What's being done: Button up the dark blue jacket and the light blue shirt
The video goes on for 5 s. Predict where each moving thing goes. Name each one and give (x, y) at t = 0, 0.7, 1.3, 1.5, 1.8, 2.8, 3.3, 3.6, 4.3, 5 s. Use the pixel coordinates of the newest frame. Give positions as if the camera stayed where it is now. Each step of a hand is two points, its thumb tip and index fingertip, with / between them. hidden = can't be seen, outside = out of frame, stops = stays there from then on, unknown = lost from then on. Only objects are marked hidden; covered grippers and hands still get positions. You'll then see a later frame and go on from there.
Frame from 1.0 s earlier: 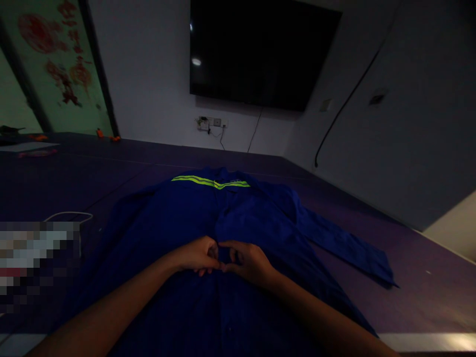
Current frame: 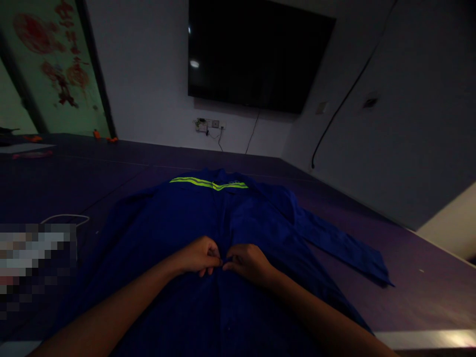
dark blue jacket with reflective stripes: (221, 240) (221, 239) (221, 245) (220, 246) (219, 246) (219, 245) (218, 246) (218, 244) (219, 233) (218, 228)
left hand: (220, 265)/(220, 269) (234, 271)/(217, 276) (234, 333)/(211, 324) (230, 334)/(212, 324) (228, 327)/(216, 324) (237, 320)/(212, 327) (235, 324)/(223, 322) outside/(203, 342) (206, 198)/(211, 196) (214, 191)/(212, 188)
right hand: (223, 269)/(226, 262) (228, 255)/(230, 253) (245, 307)/(238, 305) (233, 346)/(229, 337) (230, 336)/(225, 334) (229, 328)/(236, 333) (233, 327)/(239, 320) (256, 313)/(270, 335) (219, 194)/(216, 195) (222, 191)/(219, 192)

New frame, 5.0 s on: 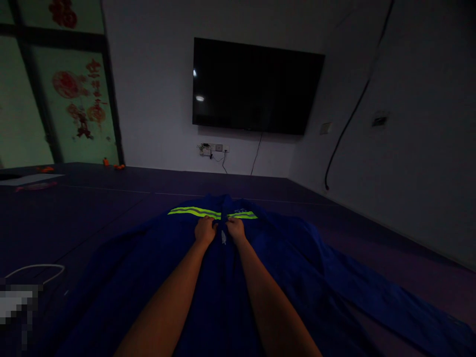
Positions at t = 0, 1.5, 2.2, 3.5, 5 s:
right hand: (227, 225)/(223, 226) (224, 215)/(219, 218) (220, 220)/(220, 221) stops

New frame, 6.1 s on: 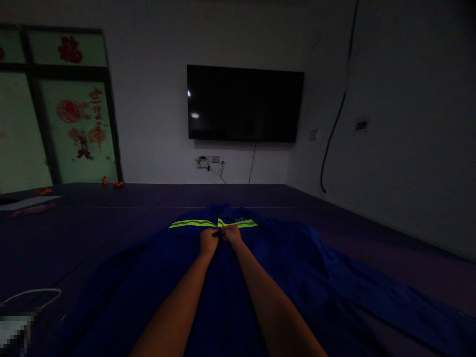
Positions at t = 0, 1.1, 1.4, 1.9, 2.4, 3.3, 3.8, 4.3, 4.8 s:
left hand: (217, 236)/(221, 230) (215, 231)/(219, 228) (212, 236)/(218, 226) (214, 254)/(217, 242) (216, 265)/(222, 254) (214, 256)/(222, 249) (212, 257)/(218, 243) stops
right hand: (222, 229)/(220, 231) (223, 230)/(220, 230) (224, 235)/(220, 229) (223, 252)/(219, 236) (221, 260)/(222, 251) (226, 247)/(225, 253) (225, 243)/(220, 250) (224, 253)/(219, 250) (225, 254)/(221, 255)

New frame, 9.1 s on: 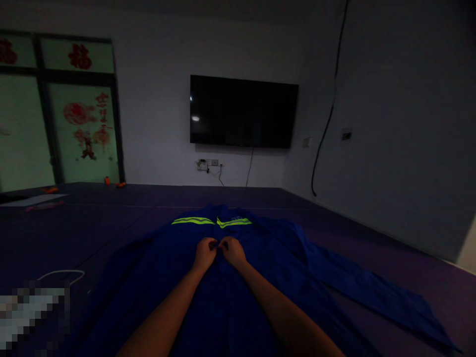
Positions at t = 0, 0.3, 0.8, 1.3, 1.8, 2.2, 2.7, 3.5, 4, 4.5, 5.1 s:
left hand: (213, 250)/(218, 243) (212, 250)/(217, 245) (211, 251)/(218, 245) (211, 251)/(217, 245) (211, 247)/(215, 242) (211, 246)/(215, 242) (211, 242)/(212, 242) (218, 277)/(220, 274) (217, 281)/(220, 281) (215, 277)/(217, 279) (217, 276)/(219, 280)
right hand: (221, 247)/(218, 248) (222, 246)/(219, 247) (221, 246)/(219, 247) (221, 246)/(218, 249) (221, 246)/(219, 248) (223, 244)/(219, 246) (230, 239)/(227, 238) (229, 276)/(228, 277) (225, 287)/(227, 282) (225, 268)/(222, 274) (224, 276)/(220, 279)

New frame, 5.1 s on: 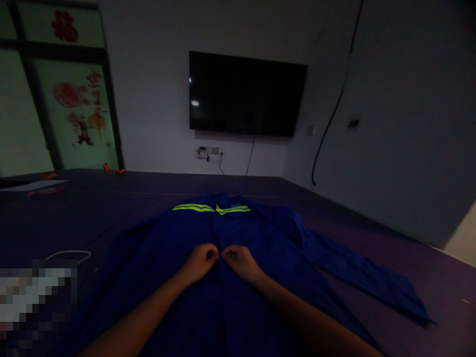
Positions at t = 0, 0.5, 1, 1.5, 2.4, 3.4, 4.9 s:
left hand: (217, 257)/(219, 261) (216, 255)/(217, 261) (215, 255)/(218, 259) (218, 253)/(219, 255) (215, 256)/(217, 248) stops

